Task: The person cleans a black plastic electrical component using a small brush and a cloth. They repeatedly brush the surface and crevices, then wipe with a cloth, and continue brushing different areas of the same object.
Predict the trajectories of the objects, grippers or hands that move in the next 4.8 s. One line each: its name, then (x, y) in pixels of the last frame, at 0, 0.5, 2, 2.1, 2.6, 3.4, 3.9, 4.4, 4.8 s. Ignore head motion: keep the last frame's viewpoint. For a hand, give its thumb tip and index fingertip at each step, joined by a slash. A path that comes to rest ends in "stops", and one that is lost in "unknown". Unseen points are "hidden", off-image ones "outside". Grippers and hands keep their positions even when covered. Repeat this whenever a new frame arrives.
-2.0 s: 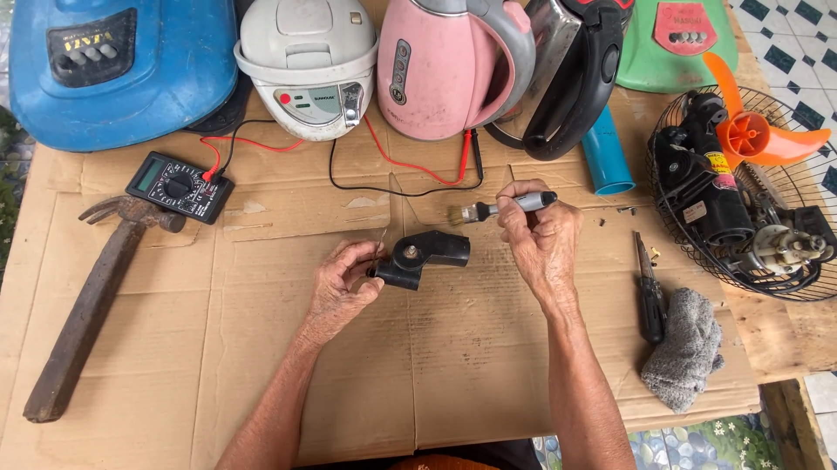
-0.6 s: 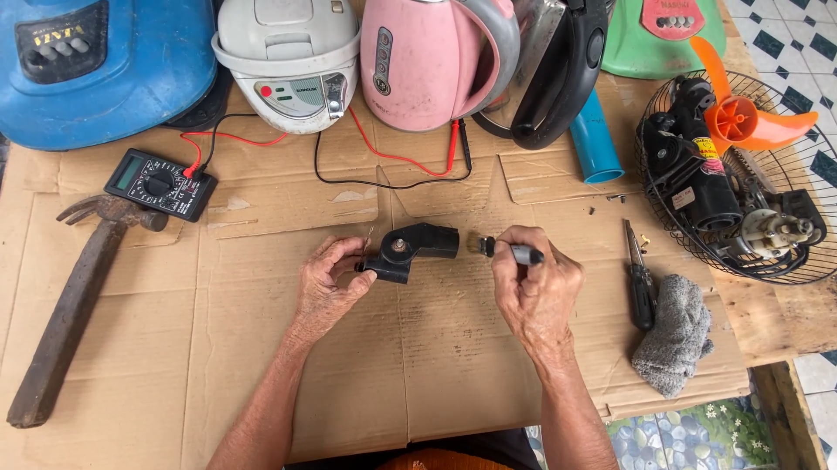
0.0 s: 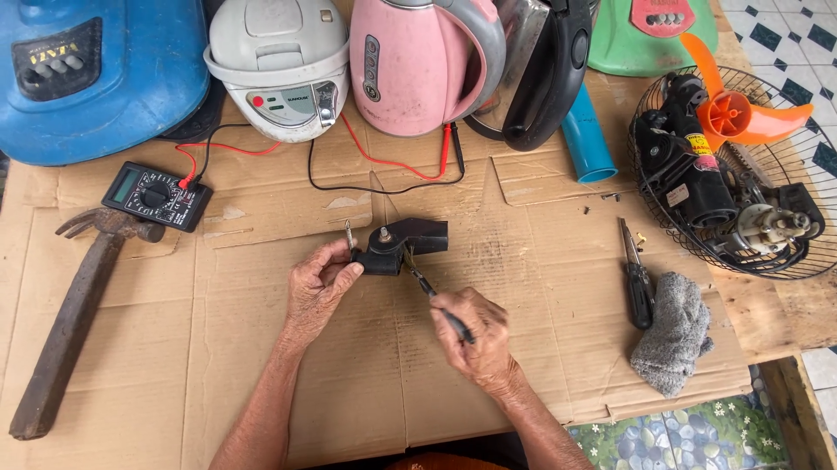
black plastic fan neck joint: (396, 243) (392, 240) (391, 242) (394, 244) (388, 249) (379, 253) (356, 250) (355, 245) (342, 240)
small paintbrush with gray and black handle: (435, 299) (436, 291) (463, 266) (491, 266) (450, 217) (408, 190) (419, 262) (409, 195) (376, 224)
left hand: (361, 265)/(355, 242) (353, 265)/(350, 244) (358, 263)/(350, 242) (359, 264)/(351, 246) (352, 263)/(347, 244) (340, 279)/(346, 253) (310, 285)/(329, 257) (311, 260)/(328, 226) (310, 254)/(313, 212)
right hand: (437, 308)/(432, 304) (440, 301)/(439, 299) (466, 264)/(459, 270) (497, 265)/(492, 268) (455, 201)/(452, 211) (415, 181)/(409, 176) (424, 269)/(421, 258) (402, 185)/(406, 192) (369, 216)/(370, 221)

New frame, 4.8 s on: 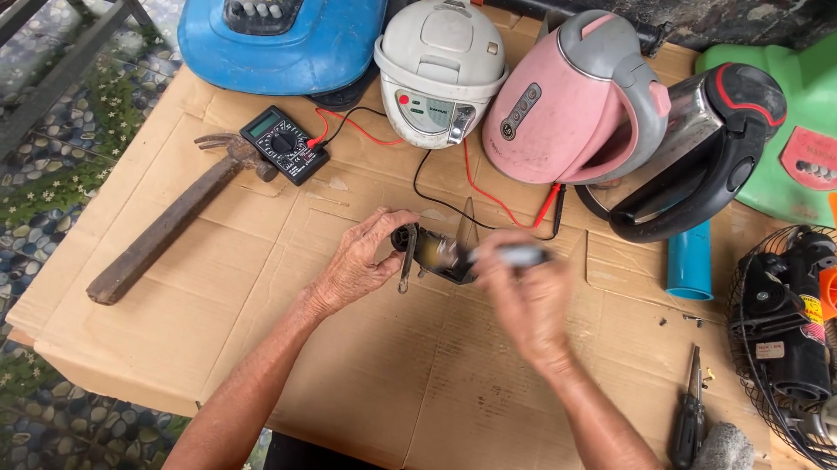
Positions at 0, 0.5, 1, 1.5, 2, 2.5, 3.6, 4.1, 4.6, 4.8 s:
black plastic fan neck joint: (434, 252) (433, 256) (433, 257) (430, 252) (437, 248) (444, 230) (447, 233) (446, 229) stops
small paintbrush with gray and black handle: (484, 256) (501, 251) (492, 260) (488, 260) (499, 242) (554, 253) (531, 243) (510, 266) (532, 250) (542, 234)
left hand: (399, 251)/(422, 217) (398, 260)/(411, 222) (398, 261)/(409, 223) (393, 254)/(403, 221) (401, 247)/(410, 214) (412, 230)/(433, 200) (406, 235)/(438, 215) (404, 225)/(435, 207) stops
right hand: (480, 246)/(479, 250) (506, 246)/(498, 246) (498, 250)/(489, 255) (486, 251)/(488, 252) (491, 239)/(490, 236) (556, 242)/(553, 248) (536, 232)/(530, 235) (502, 266)/(499, 269) (528, 250)/(522, 250) (542, 232)/(536, 231)

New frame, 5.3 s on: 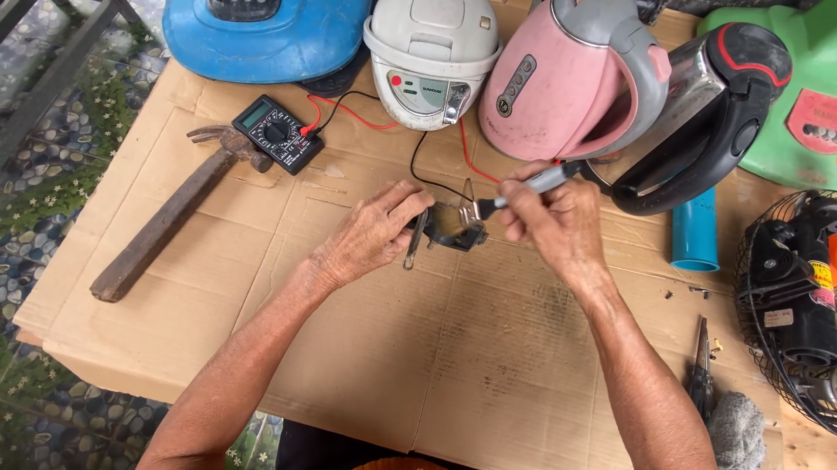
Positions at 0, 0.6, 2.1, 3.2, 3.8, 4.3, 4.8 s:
black plastic fan neck joint: (449, 227) (448, 249) (427, 244) (437, 220) (438, 214) (429, 214) (423, 224)
small paintbrush with gray and black handle: (507, 198) (494, 202) (456, 226) (440, 299) (456, 297) (505, 280) (534, 295)
left hand: (400, 225)/(433, 202) (404, 259)/(412, 266) (412, 258)/(405, 235) (410, 228)/(390, 245) (412, 221)/(382, 246) (402, 209)/(392, 232) (425, 247)/(419, 207)
right hand: (505, 188)/(504, 189) (494, 190)/(491, 191) (450, 221)/(444, 221) (436, 305)/(434, 302) (452, 311)/(459, 304) (501, 281)/(502, 279) (546, 296)/(545, 296)

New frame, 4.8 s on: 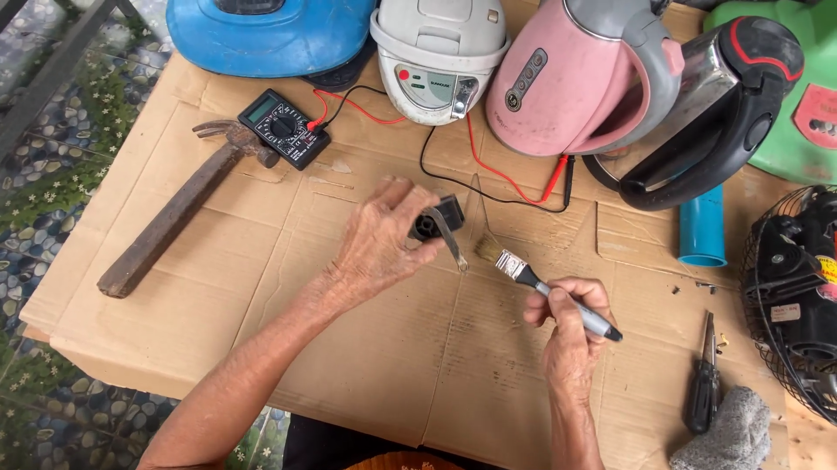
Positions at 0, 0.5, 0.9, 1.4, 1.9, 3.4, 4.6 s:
black plastic fan neck joint: (437, 219) (471, 237) (485, 236) (482, 230) (469, 222) (450, 224) (447, 249)
small paintbrush with gray and black handle: (547, 290) (578, 310) (596, 314) (552, 297) (576, 281) (566, 271) (528, 288)
left hand: (438, 242)/(433, 202) (469, 259)/(477, 211) (492, 253)/(487, 207) (491, 253)/(479, 207) (476, 244)/(471, 197) (451, 241)/(440, 198) (445, 278)/(423, 229)
right hand: (559, 291)/(558, 292) (574, 311)/(580, 309) (609, 313)/(605, 315) (557, 300)/(564, 296) (576, 283)/(577, 284) (582, 266)/(579, 267) (526, 291)/(535, 285)

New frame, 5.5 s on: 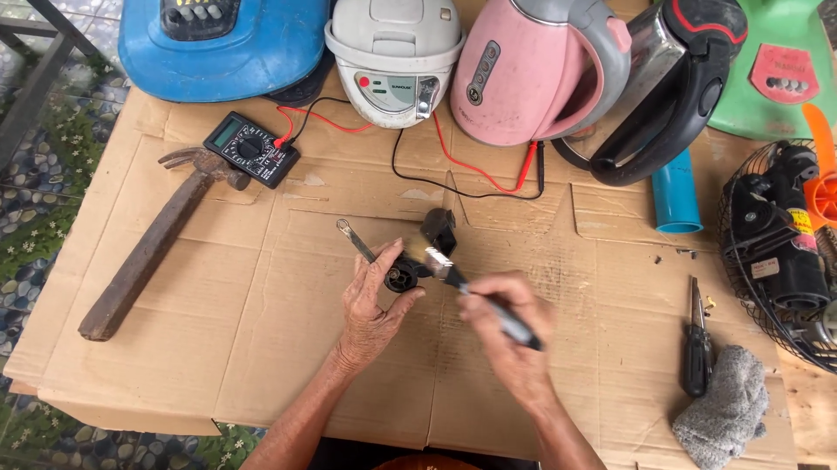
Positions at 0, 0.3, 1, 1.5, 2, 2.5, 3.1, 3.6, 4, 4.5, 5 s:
black plastic fan neck joint: (422, 249) (405, 227) (352, 183) (331, 239) (278, 257) (163, 308) (261, 263) (262, 267) (449, 170) (445, 187) (411, 194)
small paintbrush with gray and black handle: (472, 292) (545, 294) (367, 327) (353, 339) stops
gray cloth: (723, 407) (723, 407) (723, 407) (723, 407) (795, 362) (334, 159) (475, 245) (529, 319) (512, 230) (595, 191) (596, 374)
left hand: (421, 284)/(398, 246) (395, 257)/(371, 223) (309, 234)/(280, 193) (284, 290)/(278, 259) (224, 320)/(224, 285) (119, 387)/(117, 351) (205, 328)/(207, 291) (207, 326)/(209, 290) (403, 190)/(408, 178) (392, 195)/(399, 184) (354, 209)/(370, 190)
right hand: (465, 303)/(472, 295) (548, 294)/(548, 293) (379, 348)/(368, 342) (608, 346)/(634, 311) (776, 380)/(832, 372) (349, 181)/(322, 168) (520, 249)/(479, 249) (568, 314)/(539, 328) (525, 252)/(502, 246) (611, 206)/(607, 181) (626, 374)/(594, 374)

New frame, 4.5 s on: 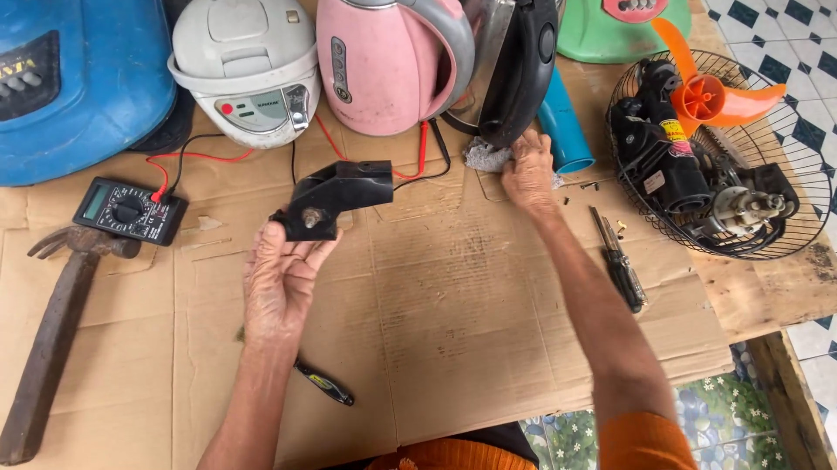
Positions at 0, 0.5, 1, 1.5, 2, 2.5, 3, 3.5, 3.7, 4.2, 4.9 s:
black plastic fan neck joint: (330, 198) (288, 219) (199, 266) (214, 261) (264, 258) (316, 244) (355, 244) (375, 245) (361, 246) (353, 247) (319, 257)
gray cloth: (492, 155) (525, 331) (447, 323) (353, 313) (583, 371) (497, 309) (589, 268) (604, 366) (724, 397) (703, 354) (677, 254)
left hand: (275, 223)/(281, 209) (228, 253)/(241, 228) (119, 324)/(159, 276) (121, 326)/(156, 271) (185, 314)/(207, 275) (256, 285)/(265, 264) (294, 282)/(304, 271) (315, 278)/(323, 269) (302, 278)/(311, 261) (296, 282)/(309, 256) (261, 298)/(268, 284)
right hand: (514, 164)/(503, 142) (557, 320)/(528, 330) (471, 307)/(454, 324) (391, 317)/(357, 336) (630, 360)/(595, 368) (531, 322)/(512, 331) (637, 295)/(600, 271) (629, 379)/(611, 388) (758, 381)/(723, 388) (727, 366)/(707, 373) (673, 273)/(690, 252)

